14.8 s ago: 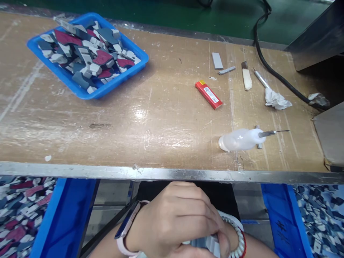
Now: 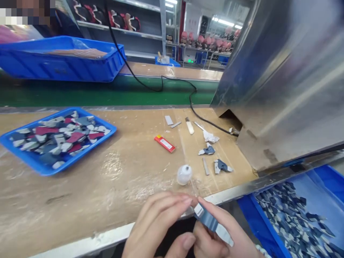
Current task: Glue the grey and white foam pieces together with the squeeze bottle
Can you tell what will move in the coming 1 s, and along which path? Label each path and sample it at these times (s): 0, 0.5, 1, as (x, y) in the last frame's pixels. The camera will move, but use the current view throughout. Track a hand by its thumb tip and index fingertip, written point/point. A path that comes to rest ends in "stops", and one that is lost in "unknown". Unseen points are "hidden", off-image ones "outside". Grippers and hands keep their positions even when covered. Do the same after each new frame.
grey and white foam piece: (212, 223) (177, 233) (167, 222)
right hand: (197, 198)/(180, 217) outside/(167, 223) outside/(169, 217)

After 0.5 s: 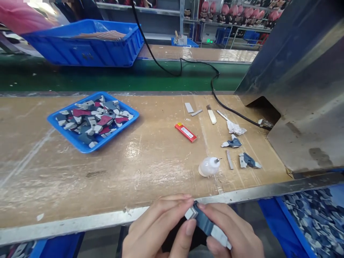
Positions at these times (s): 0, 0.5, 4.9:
translucent squeeze glue bottle: (209, 167) (209, 167) (208, 182)
grey and white foam piece: (206, 224) (195, 211) (174, 191)
right hand: (202, 252)/(195, 212) (201, 249)/(195, 205) (206, 193)/(204, 175)

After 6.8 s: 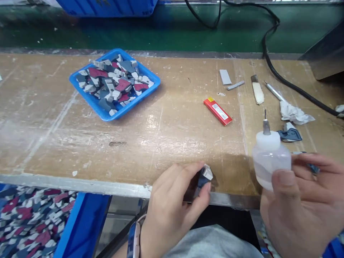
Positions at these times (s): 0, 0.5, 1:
translucent squeeze glue bottle: (271, 163) (252, 168) (252, 168)
grey and white foam piece: (204, 177) (205, 179) (223, 253)
left hand: (205, 183)/(207, 168) (202, 187)/(203, 175) outside
right hand: (262, 164)/(300, 159) (223, 187)/(264, 145) outside/(219, 220)

